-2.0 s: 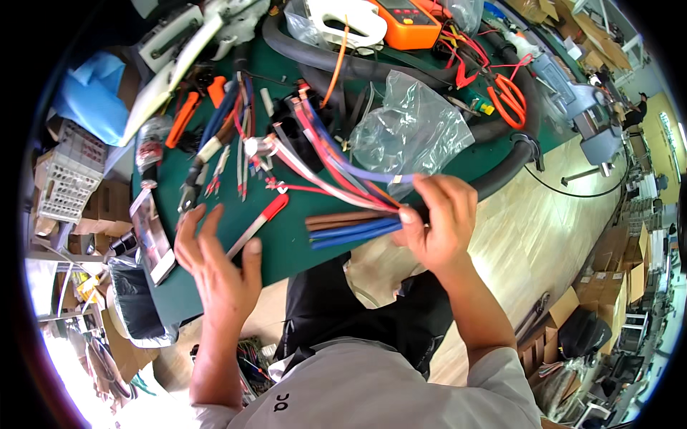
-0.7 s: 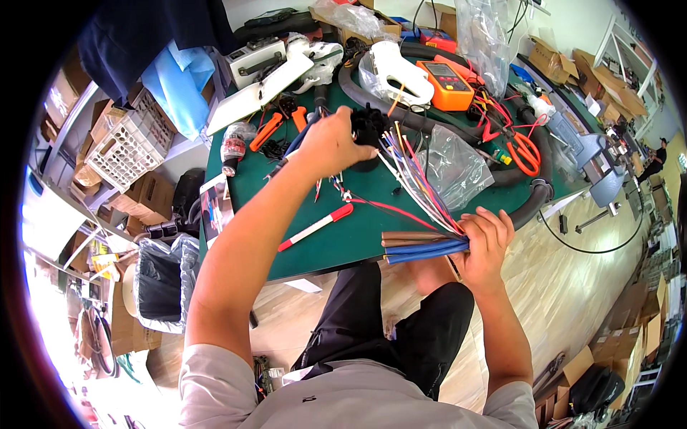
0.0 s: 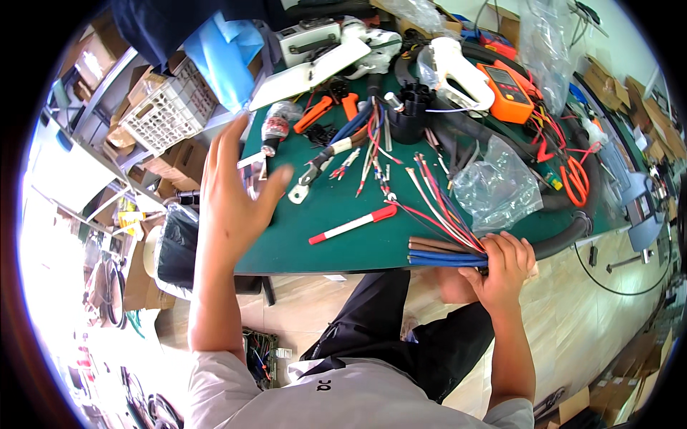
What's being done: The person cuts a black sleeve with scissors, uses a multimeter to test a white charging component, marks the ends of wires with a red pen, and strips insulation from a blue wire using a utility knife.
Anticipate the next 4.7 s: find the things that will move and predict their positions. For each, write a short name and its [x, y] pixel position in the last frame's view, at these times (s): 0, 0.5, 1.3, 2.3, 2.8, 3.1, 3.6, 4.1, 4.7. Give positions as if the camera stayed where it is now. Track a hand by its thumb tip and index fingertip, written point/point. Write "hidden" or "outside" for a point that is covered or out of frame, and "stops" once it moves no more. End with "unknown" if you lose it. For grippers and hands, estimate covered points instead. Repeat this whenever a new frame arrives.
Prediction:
thick black cable with exposed colored wires: [481, 255] [481, 252] [470, 235] [478, 246] stops
clear plastic bag: [497, 188] [497, 188] [497, 188] [560, 116] [513, 38] [408, 69] stops
left hand: [285, 171]/[243, 118] [273, 213]/[222, 183] [401, 252]/[412, 229] [413, 253]/[418, 238] [416, 252]/[421, 238] [420, 254]/[423, 239] [420, 254]/[424, 239] [420, 256]/[424, 239] [412, 251]/[419, 236]
right hand: [457, 267]/[484, 239] [457, 266]/[486, 239] [461, 241]/[478, 220] [574, 136]/[563, 137] [540, 44]/[532, 55] [518, 11]/[515, 35] [543, 0]/[528, 19] [602, 22]/[571, 27] unknown

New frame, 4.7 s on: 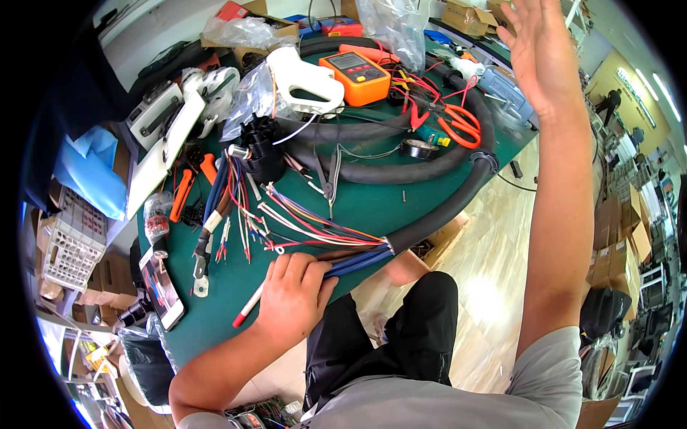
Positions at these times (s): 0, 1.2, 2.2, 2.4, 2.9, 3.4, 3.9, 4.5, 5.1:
thick black cable with exposed colored wires: [388, 246] [384, 264] [394, 300] [394, 309] [393, 307] [391, 293] [380, 299] [389, 237] [388, 244]
silver utility knife: hidden hidden hidden hidden hidden [395, 74] [526, 110] [469, 308] [412, 278]
left hand: [329, 282]/[326, 267] [326, 303]/[324, 279] [341, 336]/[339, 314] [337, 344]/[339, 326] [338, 341]/[341, 322] [340, 327]/[339, 302] [324, 327]/[322, 298] [324, 271]/[310, 268] [324, 276]/[316, 273]

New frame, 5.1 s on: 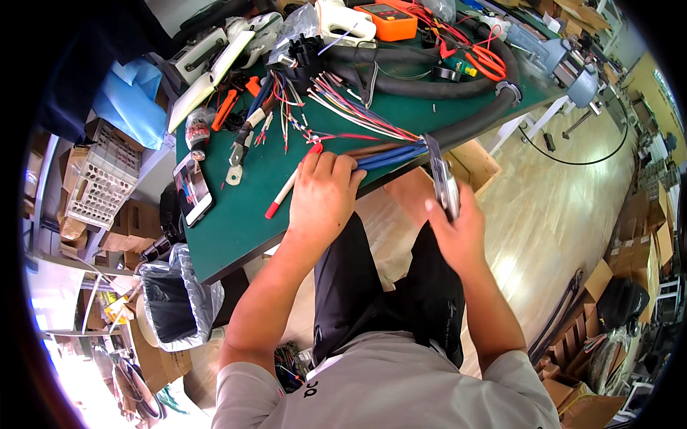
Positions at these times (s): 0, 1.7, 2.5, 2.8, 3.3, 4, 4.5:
thick black cable with exposed colored wires: [421, 144] [389, 136] [386, 135] [395, 145] [430, 147] stops
silver utility knife: [443, 182] [381, 116] [376, 112] [386, 121] [471, 160] [422, 212] [406, 207]
left hand: [358, 172]/[350, 167] [359, 171]/[352, 164] [368, 189]/[355, 178] [367, 189]/[350, 167] [369, 193]/[355, 170] [364, 193]/[358, 181] [363, 192]/[359, 181]
right hand: [430, 200]/[443, 179] [386, 146]/[397, 108] [383, 142]/[397, 110] [391, 152]/[407, 121] [451, 171]/[463, 163] [417, 227]/[422, 201] [406, 225]/[411, 192]

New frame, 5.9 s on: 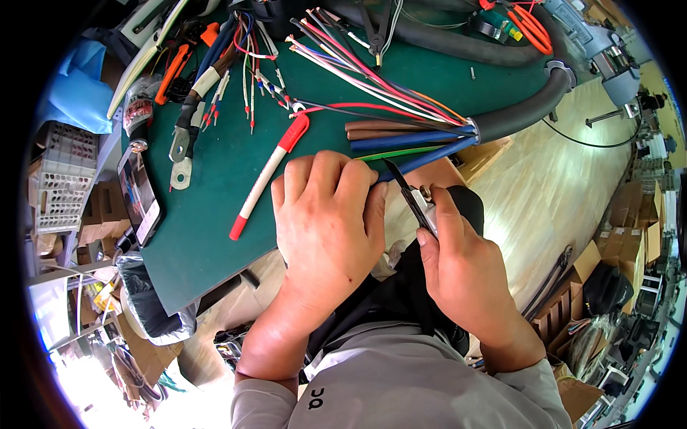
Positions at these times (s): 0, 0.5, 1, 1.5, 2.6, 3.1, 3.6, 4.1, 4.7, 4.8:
thick black cable with exposed colored wires: [472, 131] [472, 131] [472, 131] [473, 133] [469, 132] [466, 132] [465, 132] [486, 145] [498, 154] [498, 154]
silver utility knife: [420, 207] [415, 210] [412, 215] [419, 214] [402, 213] [392, 213] [388, 216] [400, 245] [391, 235] [389, 234]
left hand: [372, 187]/[365, 180] [371, 187]/[363, 180] [369, 189]/[364, 179] [369, 183]/[363, 176] [372, 183]/[358, 185] [372, 186]/[356, 188] [373, 186]/[357, 190] [393, 203]/[372, 200] [409, 219]/[381, 215] [411, 222]/[382, 217]
right hand: [424, 236]/[437, 189] [407, 238]/[430, 191] [402, 235]/[425, 195] [412, 240]/[432, 196] [393, 237]/[416, 196] [380, 228]/[402, 199] [375, 225]/[394, 200] [397, 253]/[386, 239] [380, 261]/[372, 243] [379, 259]/[366, 238]

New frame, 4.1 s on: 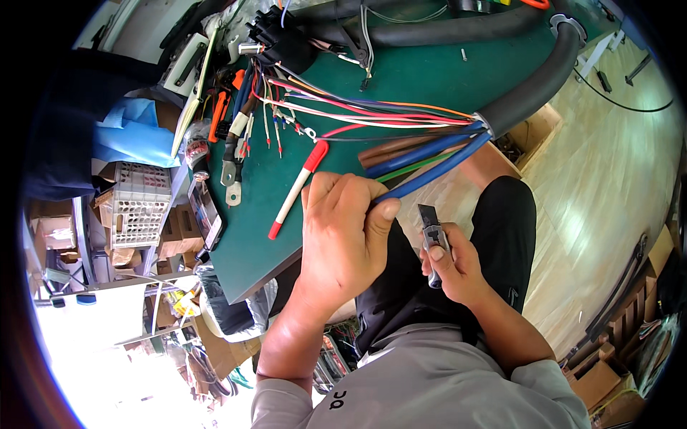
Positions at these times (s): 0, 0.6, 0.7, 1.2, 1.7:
thick black cable with exposed colored wires: [484, 125] [495, 132] stops
silver utility knife: [434, 241] [418, 231] [412, 230] [406, 208] [401, 211]
left hand: [395, 199]/[379, 199] [403, 212]/[377, 210] [404, 214]/[378, 212] [412, 217]/[381, 213] [400, 214]/[384, 210]
right hand: [427, 249]/[423, 236] [408, 256]/[400, 240] [402, 254]/[390, 234] [373, 224]/[365, 195] [371, 222]/[364, 204]

